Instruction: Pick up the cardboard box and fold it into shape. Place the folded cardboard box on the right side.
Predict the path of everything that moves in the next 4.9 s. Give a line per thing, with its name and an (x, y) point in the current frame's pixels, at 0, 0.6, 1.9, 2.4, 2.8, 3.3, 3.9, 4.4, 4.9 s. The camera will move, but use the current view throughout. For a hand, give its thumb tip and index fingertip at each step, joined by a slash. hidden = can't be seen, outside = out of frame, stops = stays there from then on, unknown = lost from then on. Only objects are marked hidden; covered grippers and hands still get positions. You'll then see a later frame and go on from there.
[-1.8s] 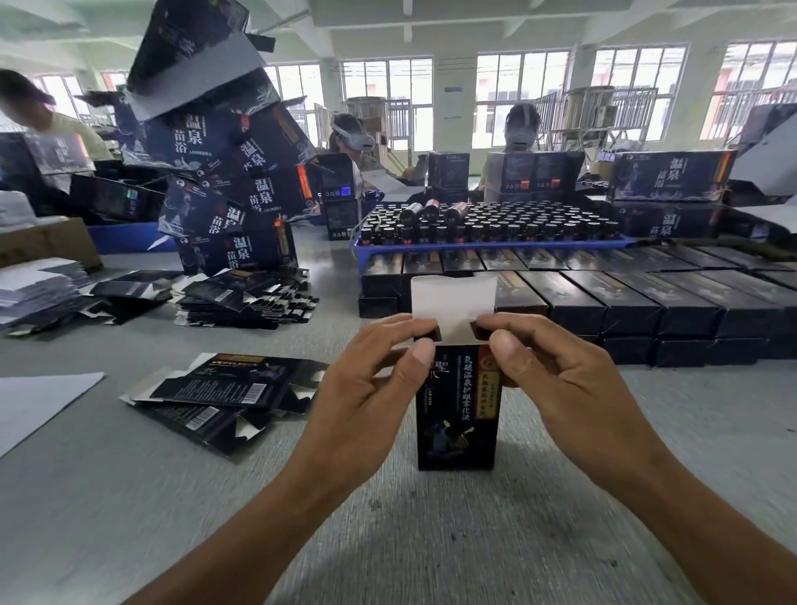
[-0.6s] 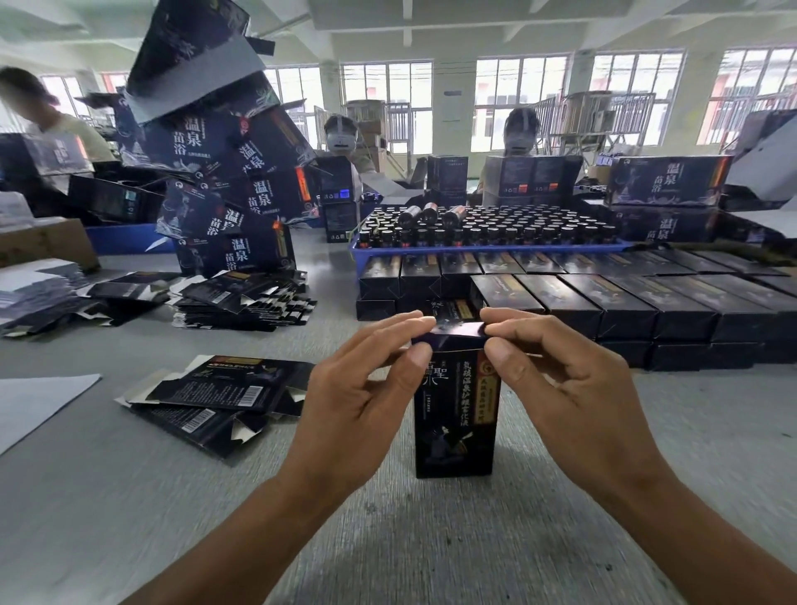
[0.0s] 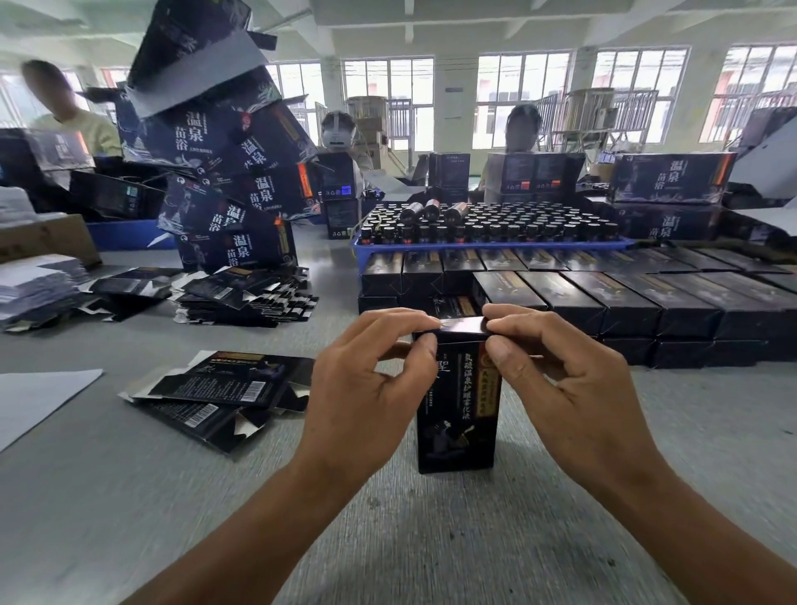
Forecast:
black cardboard product box: (456, 397) (449, 382) (454, 299) (466, 299) stops
black cardboard product box: (229, 379) (229, 379) (229, 379) (244, 374) (260, 408) (251, 424) (359, 455) (440, 417) (431, 375)
left hand: (425, 337)/(441, 323) (430, 363)/(418, 303) (413, 386)/(411, 361) (309, 370)/(296, 344) (335, 429)/(306, 378) (340, 424)/(307, 376) (397, 360)/(396, 360) (488, 506)/(456, 336) (459, 442)/(421, 313)
right hand: (502, 343)/(484, 326) (451, 393)/(479, 298) (447, 370)/(445, 313) (464, 431)/(458, 411) (464, 433)/(464, 418) (464, 434)/(463, 421) (459, 388)/(450, 379) (485, 374)/(476, 375) (493, 349)/(497, 357)

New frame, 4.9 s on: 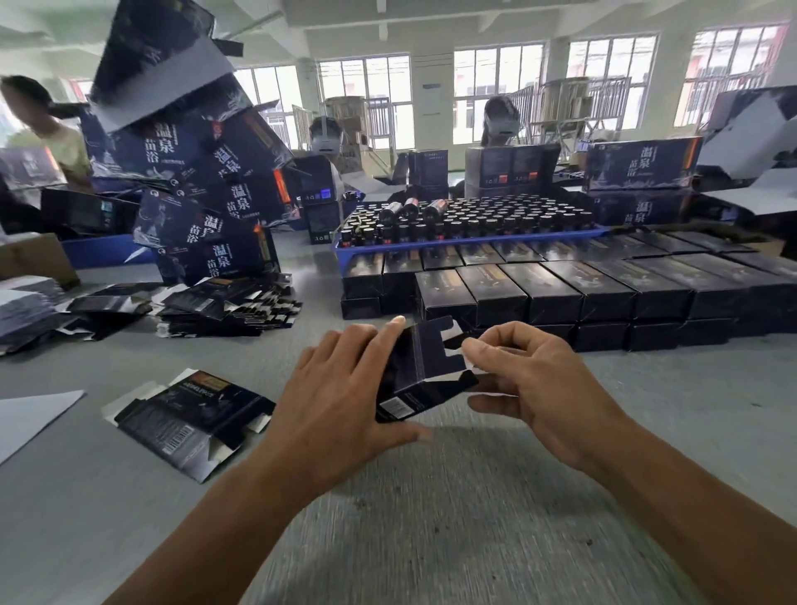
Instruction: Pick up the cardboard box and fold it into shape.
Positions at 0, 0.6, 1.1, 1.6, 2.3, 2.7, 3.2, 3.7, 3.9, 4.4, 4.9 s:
black cardboard product box: (405, 374) (412, 373) (407, 366) (407, 360) (400, 360) (403, 360) (413, 365) (418, 369) (418, 366) (427, 320) (421, 386)
left hand: (439, 438)/(396, 314) (444, 412)/(433, 328) (430, 426)/(428, 339) (415, 420)/(422, 351) (404, 414)/(424, 344) (412, 408)/(430, 351) (433, 416)/(414, 304) (429, 421)/(421, 315) (429, 417)/(416, 311) (401, 351)/(364, 285) (414, 360)/(384, 305)
right hand: (467, 345)/(472, 352) (458, 355)/(448, 338) (449, 366)/(442, 312) (458, 354)/(452, 311) (446, 375)/(434, 331) (450, 380)/(446, 318) (446, 365)/(443, 334) (449, 365)/(446, 357) (448, 365)/(445, 351) (462, 387)/(456, 339) (464, 353)/(465, 309)

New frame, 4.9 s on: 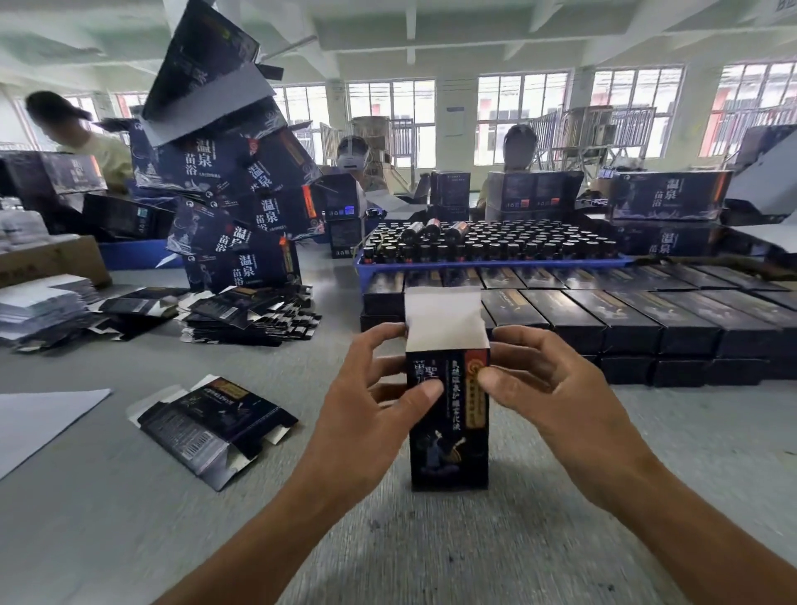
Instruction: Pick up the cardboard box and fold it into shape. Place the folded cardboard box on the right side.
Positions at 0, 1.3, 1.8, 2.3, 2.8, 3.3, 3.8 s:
black cardboard product box: (448, 412) (457, 421) (457, 423) (458, 422) (441, 410) (387, 406) (406, 347)
left hand: (437, 383)/(410, 327) (421, 361)/(426, 354) (422, 366)/(435, 340) (427, 373)/(430, 353) (424, 378)/(413, 330) (351, 385)/(348, 376) (356, 403)/(355, 391)
right hand: (487, 379)/(490, 335) (499, 363)/(484, 338) (499, 373)/(479, 353) (487, 370)/(479, 351) (462, 406)/(473, 326) (416, 441)/(401, 395) (406, 380)/(414, 337)

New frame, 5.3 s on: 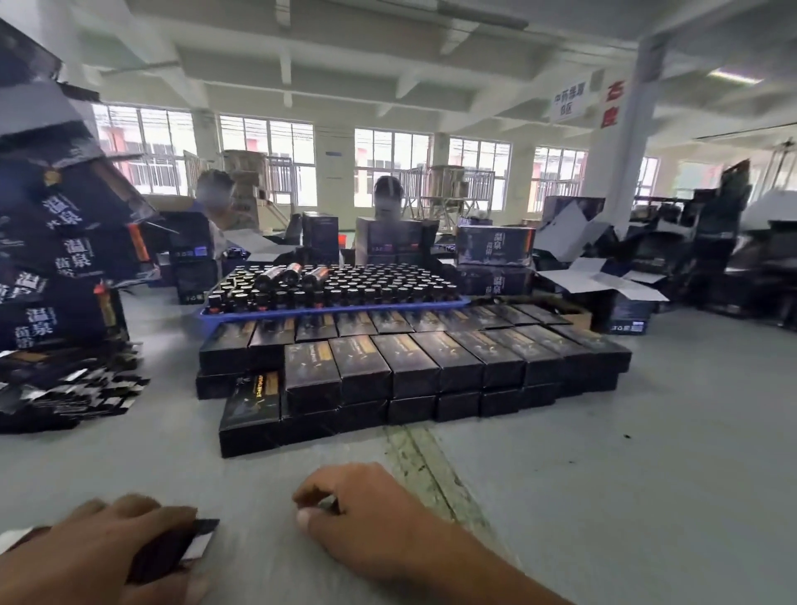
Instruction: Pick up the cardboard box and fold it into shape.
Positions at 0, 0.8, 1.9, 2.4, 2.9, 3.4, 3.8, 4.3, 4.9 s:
black cardboard product box: (143, 555) (162, 579) (232, 502) (224, 498) (220, 487) (217, 484) (196, 486) (214, 486) (220, 487)
left hand: (198, 579)/(208, 506) outside/(181, 527) (273, 577)/(230, 404) (255, 566)/(262, 423) (263, 537)/(270, 450) (252, 545)/(258, 445) (236, 537)/(246, 444) (241, 540)/(259, 457) (260, 533)/(241, 403)
right hand: (303, 505)/(293, 492) (298, 508)/(287, 493) (302, 431)/(279, 458) (294, 467)/(283, 442) (291, 467)/(284, 414) (292, 465)/(265, 438) (241, 527)/(251, 429) (273, 500)/(272, 439) (281, 471)/(277, 441)

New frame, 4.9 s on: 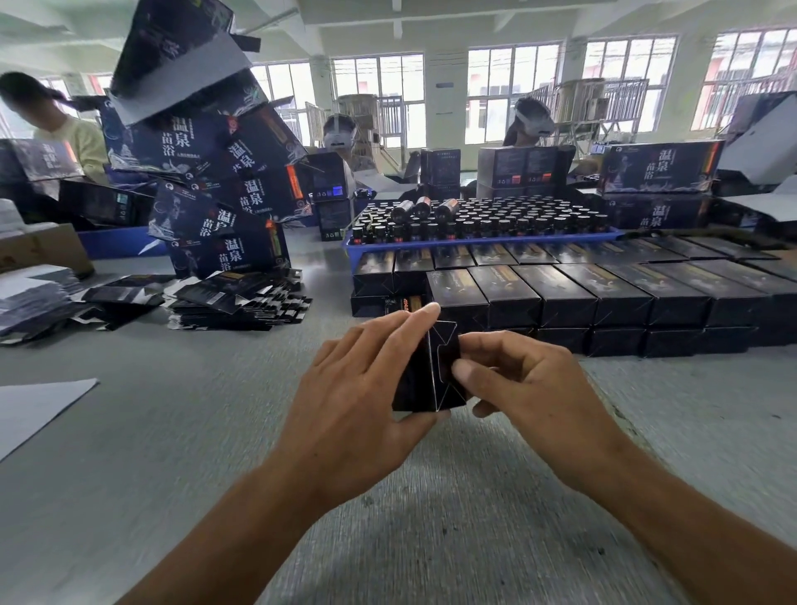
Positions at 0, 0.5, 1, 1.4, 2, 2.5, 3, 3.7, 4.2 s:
black cardboard product box: (420, 367) (429, 371) (406, 355) (417, 352) (450, 401) (451, 403) (449, 403) (454, 403) (461, 386)
left hand: (440, 416)/(424, 304) (453, 420)/(430, 306) (448, 418)/(447, 312) (392, 331)/(369, 280) (427, 350)/(428, 325) (416, 346)/(427, 337) (417, 342)/(425, 338) (415, 342)/(434, 317) (455, 395)/(428, 303)
right hand: (458, 368)/(451, 343) (458, 367)/(455, 361) (468, 365)/(465, 322) (447, 431)/(438, 382) (491, 331)/(457, 306) (490, 327)/(468, 314) (491, 327)/(466, 314) (486, 339)/(463, 326) (495, 335)/(482, 316)

